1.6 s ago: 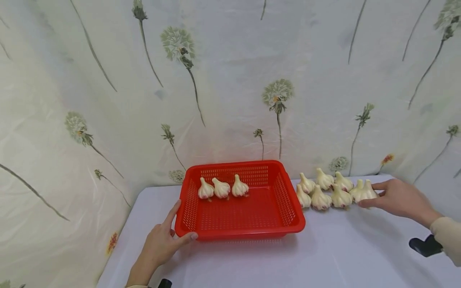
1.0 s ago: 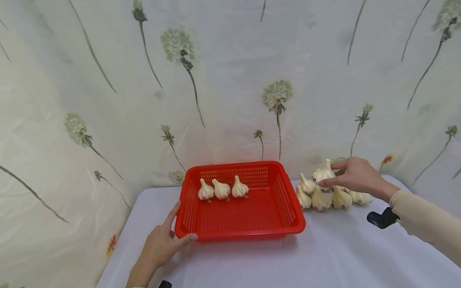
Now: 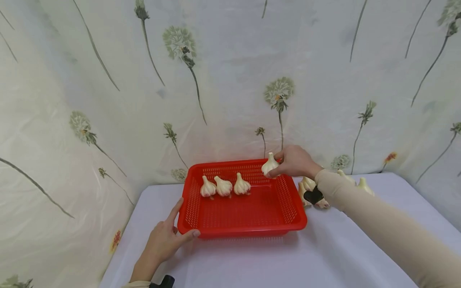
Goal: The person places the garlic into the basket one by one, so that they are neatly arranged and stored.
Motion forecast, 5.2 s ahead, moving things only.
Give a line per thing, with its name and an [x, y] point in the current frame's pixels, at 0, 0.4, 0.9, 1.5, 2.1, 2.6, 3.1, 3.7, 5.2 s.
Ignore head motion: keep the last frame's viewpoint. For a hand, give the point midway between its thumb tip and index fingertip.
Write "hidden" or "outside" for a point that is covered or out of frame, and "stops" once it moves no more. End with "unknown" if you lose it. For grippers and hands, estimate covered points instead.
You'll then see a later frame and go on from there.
white garlic bulb: [270, 167] [261, 171] [260, 179] [260, 183] stops
right hand: [282, 172] [272, 174] [268, 182] [268, 185] [266, 186] [269, 184] [268, 183] [269, 184] [312, 183]

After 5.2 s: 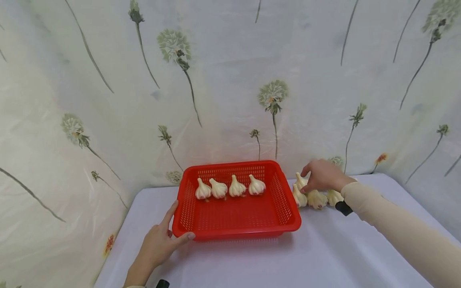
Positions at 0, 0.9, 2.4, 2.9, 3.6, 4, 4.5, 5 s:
white garlic bulb: [300, 198] [297, 196] [298, 197] [297, 196] [297, 187] [301, 174] [290, 162] [270, 163]
right hand: [306, 184] [304, 198] [299, 197] [299, 198] [303, 188] [309, 173] [298, 162] [279, 164]

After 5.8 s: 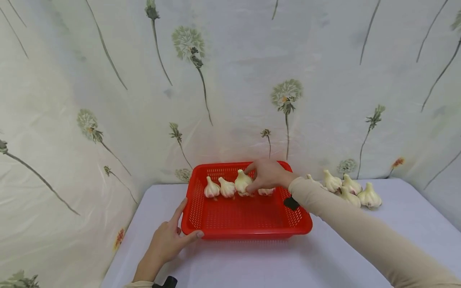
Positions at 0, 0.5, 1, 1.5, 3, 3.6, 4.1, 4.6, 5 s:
white garlic bulb: [243, 182] [225, 195] [215, 200] [211, 203] stops
right hand: [252, 182] [234, 193] [225, 198] [221, 200] [222, 198] [242, 192] [292, 182] [326, 191] [329, 195]

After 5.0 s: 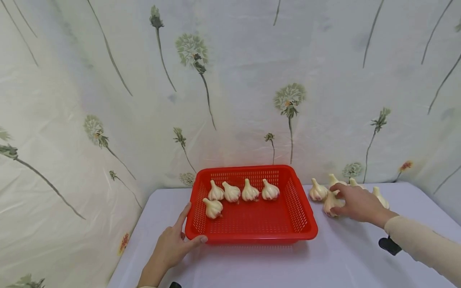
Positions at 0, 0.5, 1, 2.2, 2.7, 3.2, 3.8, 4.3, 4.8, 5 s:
white garlic bulb: [333, 205] [333, 205] [332, 208] [329, 192] [315, 177] [292, 171] [259, 170] [242, 186] [235, 199] [235, 200]
right hand: [334, 200] [336, 205] [335, 207] [336, 194] [322, 179] [299, 173] [267, 172] [251, 185] [243, 197] [243, 199]

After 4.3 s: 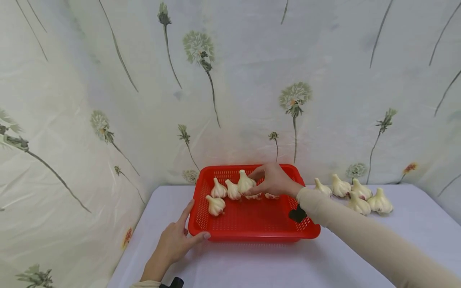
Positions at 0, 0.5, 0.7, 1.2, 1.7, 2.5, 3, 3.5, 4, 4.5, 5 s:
white garlic bulb: [246, 184] [238, 197] [238, 198] [237, 203] stops
right hand: [254, 183] [247, 195] [246, 197] [247, 202] [247, 205] [245, 205] [245, 205] [255, 191] [289, 175] [349, 185] [368, 204]

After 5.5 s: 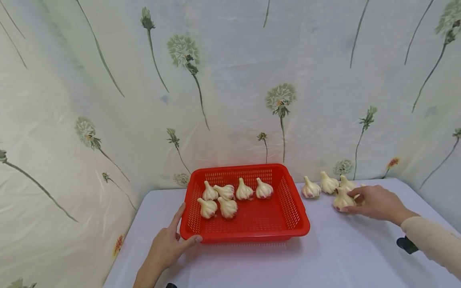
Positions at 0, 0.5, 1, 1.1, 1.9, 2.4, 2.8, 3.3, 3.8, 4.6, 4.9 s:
white garlic bulb: [344, 201] [342, 201] [342, 202] [342, 202] [335, 185] [315, 173] [294, 171] [269, 177] [258, 187] [248, 198] [248, 202]
right hand: [350, 202] [347, 203] [345, 203] [344, 203] [338, 186] [321, 175] [300, 174] [277, 180] [265, 188] [255, 197] [255, 201]

